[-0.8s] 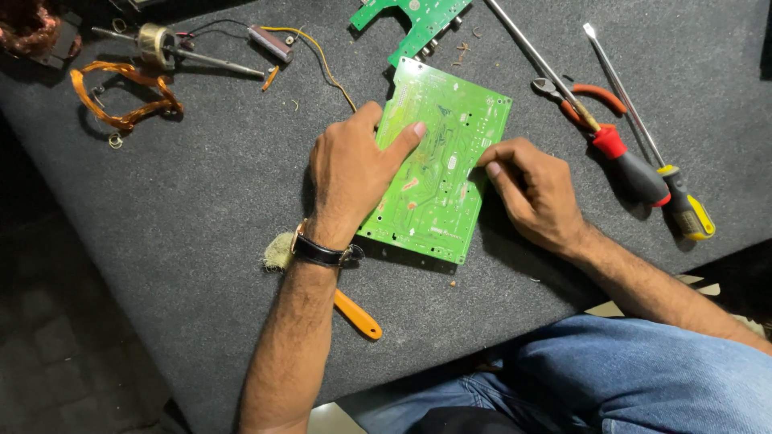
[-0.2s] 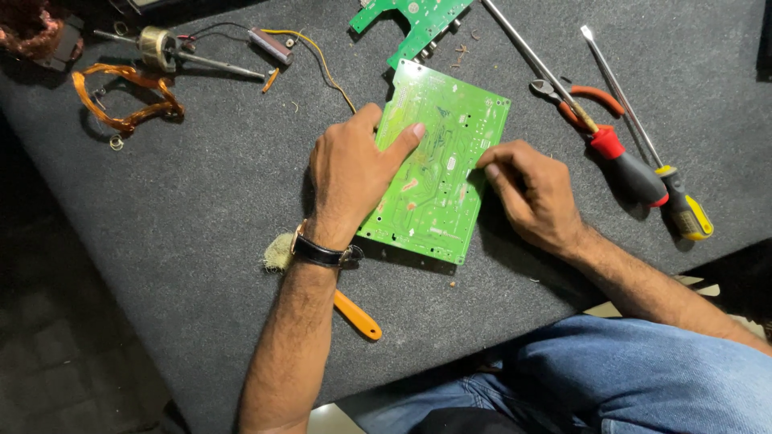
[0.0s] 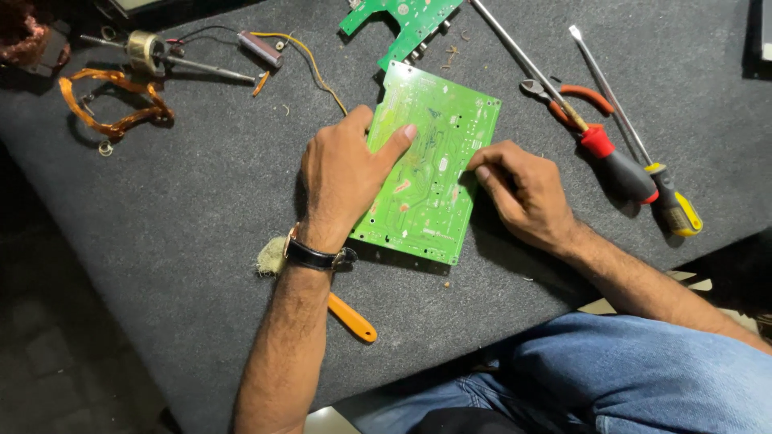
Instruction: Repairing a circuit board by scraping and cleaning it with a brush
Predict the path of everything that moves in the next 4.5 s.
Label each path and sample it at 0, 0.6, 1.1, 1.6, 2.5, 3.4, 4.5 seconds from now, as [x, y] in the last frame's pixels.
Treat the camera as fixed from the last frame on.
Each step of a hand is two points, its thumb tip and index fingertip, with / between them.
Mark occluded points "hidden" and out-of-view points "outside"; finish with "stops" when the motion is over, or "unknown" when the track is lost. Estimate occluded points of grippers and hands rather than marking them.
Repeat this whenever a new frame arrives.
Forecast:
left hand: [414, 128]/[371, 149] [412, 126]/[370, 149] [414, 128]/[370, 149] [413, 126]/[370, 149] [412, 125]/[371, 149] [404, 132]/[365, 143] outside/[709, 406]
right hand: [480, 165]/[470, 162] [480, 168]/[470, 164] [483, 166]/[472, 162] [485, 162]/[474, 161] [483, 166]/[473, 165] [485, 165]/[473, 162] [493, 170]/[490, 157]

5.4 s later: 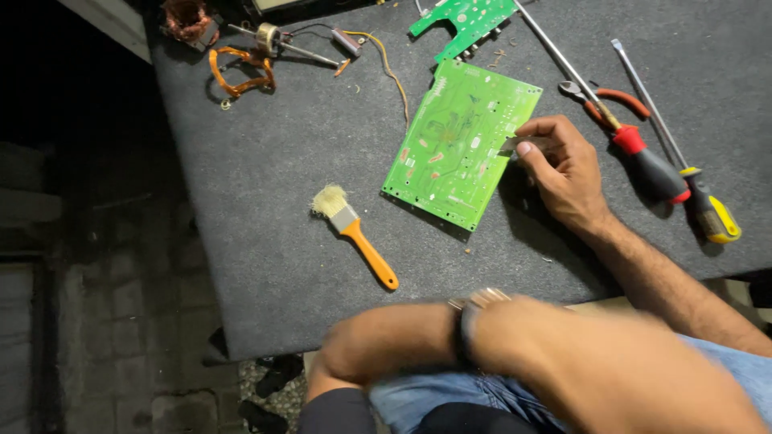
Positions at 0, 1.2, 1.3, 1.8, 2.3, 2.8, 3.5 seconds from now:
light green rectangular circuit board: [461, 145] [444, 142] stops
small metal scraping blade: [508, 147] [499, 143] [492, 145] [486, 147] [483, 152] stops
left hand: [626, 273]/[609, 252] [448, 105]/[401, 98] [447, 105]/[401, 99] stops
right hand: [523, 145]/[521, 133] [512, 143]/[500, 137] [507, 143]/[494, 139] [497, 146]/[485, 144] stops

